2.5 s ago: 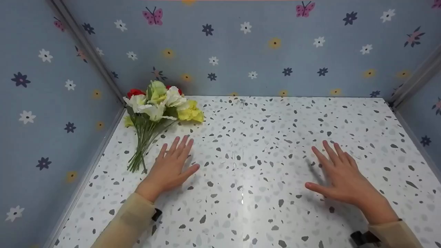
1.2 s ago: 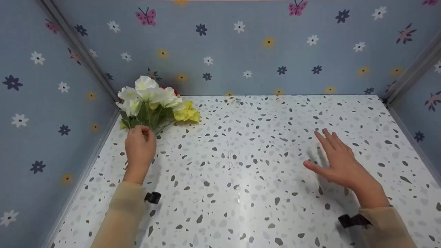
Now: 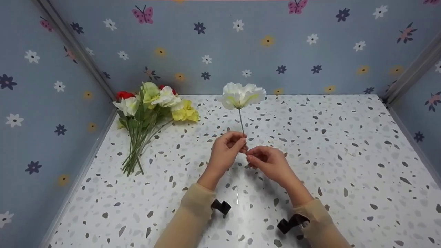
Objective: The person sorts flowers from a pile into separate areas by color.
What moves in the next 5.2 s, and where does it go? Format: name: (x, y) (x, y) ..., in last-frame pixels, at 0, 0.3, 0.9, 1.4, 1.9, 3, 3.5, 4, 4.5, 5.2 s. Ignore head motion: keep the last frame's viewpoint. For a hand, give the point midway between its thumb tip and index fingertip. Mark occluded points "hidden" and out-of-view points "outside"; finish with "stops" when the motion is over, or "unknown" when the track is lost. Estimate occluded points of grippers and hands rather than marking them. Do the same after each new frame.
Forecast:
white flower: (240, 103) (242, 105) (276, 98) (368, 111) (378, 118) stops
yellow flower: (183, 112) (183, 112) (183, 112) (183, 112) (183, 112) (183, 112) (182, 107) (183, 101) (208, 78) (276, 100)
left hand: (241, 136) (241, 136) (219, 130) (152, 135) (135, 143) (128, 148) (137, 140) (155, 135) (209, 144) (253, 168)
right hand: (243, 154) (241, 155) (281, 142) (362, 147) (384, 153) (383, 155) (385, 155) (365, 138) (286, 139) (254, 152)

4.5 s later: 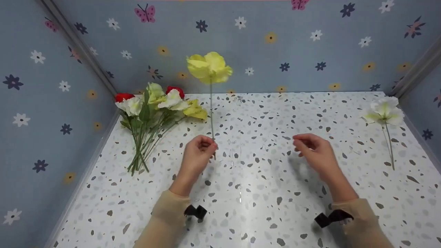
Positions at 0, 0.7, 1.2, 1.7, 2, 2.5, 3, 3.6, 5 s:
yellow flower: (210, 76) (279, 98) (268, 90) (299, 78) (325, 91) (329, 110) stops
red rose with leafy stem: (171, 98) (171, 98) (171, 98) (171, 98) (171, 98) (171, 98) (171, 98) (171, 97) (227, 91)
left hand: (211, 142) (255, 166) (260, 170) (223, 146) (181, 131) (146, 135) (137, 143) (142, 146) (226, 144)
right hand: (289, 137) (257, 150) (260, 149) (298, 130) (321, 132) (327, 143) (329, 145) (329, 145) (287, 135)

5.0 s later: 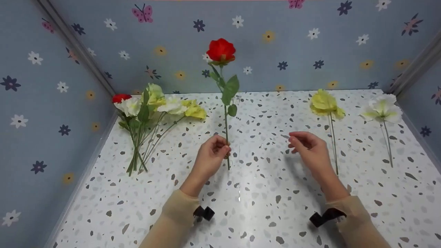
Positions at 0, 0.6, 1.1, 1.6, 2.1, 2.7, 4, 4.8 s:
red rose with leafy stem: (225, 90) (267, 112) (275, 103) (273, 105) (274, 113) (276, 120) stops
left hand: (224, 143) (254, 166) (257, 171) (251, 163) (181, 130) (143, 138) (148, 150) (157, 142)
right hand: (285, 133) (254, 150) (259, 145) (258, 142) (269, 133) (271, 143) stops

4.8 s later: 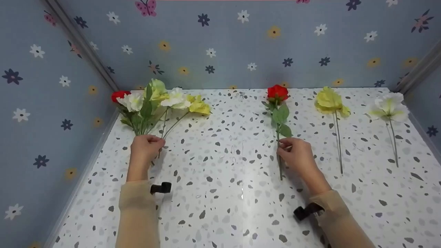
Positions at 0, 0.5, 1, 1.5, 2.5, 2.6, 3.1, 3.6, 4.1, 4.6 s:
red rose with leafy stem: (279, 118) (279, 118) (279, 118) (279, 118) (272, 120) (269, 120) stops
large white flower: (174, 102) (183, 90) (179, 86) (180, 54) (188, 56) (186, 57) (226, 63) (270, 81) (285, 76) (291, 66)
white flower: hidden (189, 100) (169, 101) (173, 83) (200, 132) stops
yellow flower with curved stem: (197, 107) (214, 102) (207, 102) stops
left hand: (159, 138) (173, 129) (175, 124) (173, 117) (187, 117) (190, 118) (237, 140) (257, 159) (256, 158) (247, 150)
right hand: (274, 142) (273, 142) (273, 143) (273, 143) (272, 143) (271, 143) (263, 136) (253, 137) (257, 135) (280, 126)

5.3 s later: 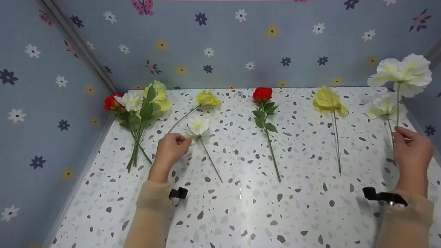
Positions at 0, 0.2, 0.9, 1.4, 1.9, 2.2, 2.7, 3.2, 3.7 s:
large white flower: (400, 79) (386, 94) (386, 99) stops
white flower: (198, 132) (198, 132) (198, 132) (198, 133) (205, 122) (184, 107) (244, 94) (267, 104) (264, 100)
left hand: (186, 139) (186, 141) (190, 148) (210, 162) (201, 157) (197, 139) (234, 142) (255, 160) (255, 162)
right hand: (393, 127) (390, 132) (390, 138) (390, 134) (356, 121) (324, 119) (264, 136) (254, 142) (253, 141)

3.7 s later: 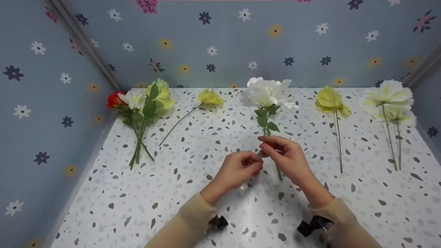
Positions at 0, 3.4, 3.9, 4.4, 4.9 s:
white flower: (267, 99) hidden (398, 122) stops
yellow flower with curved stem: (207, 100) (207, 100) (208, 99) (198, 96) (234, 75)
left hand: (256, 161) (160, 132) (162, 135) (167, 141) (224, 138)

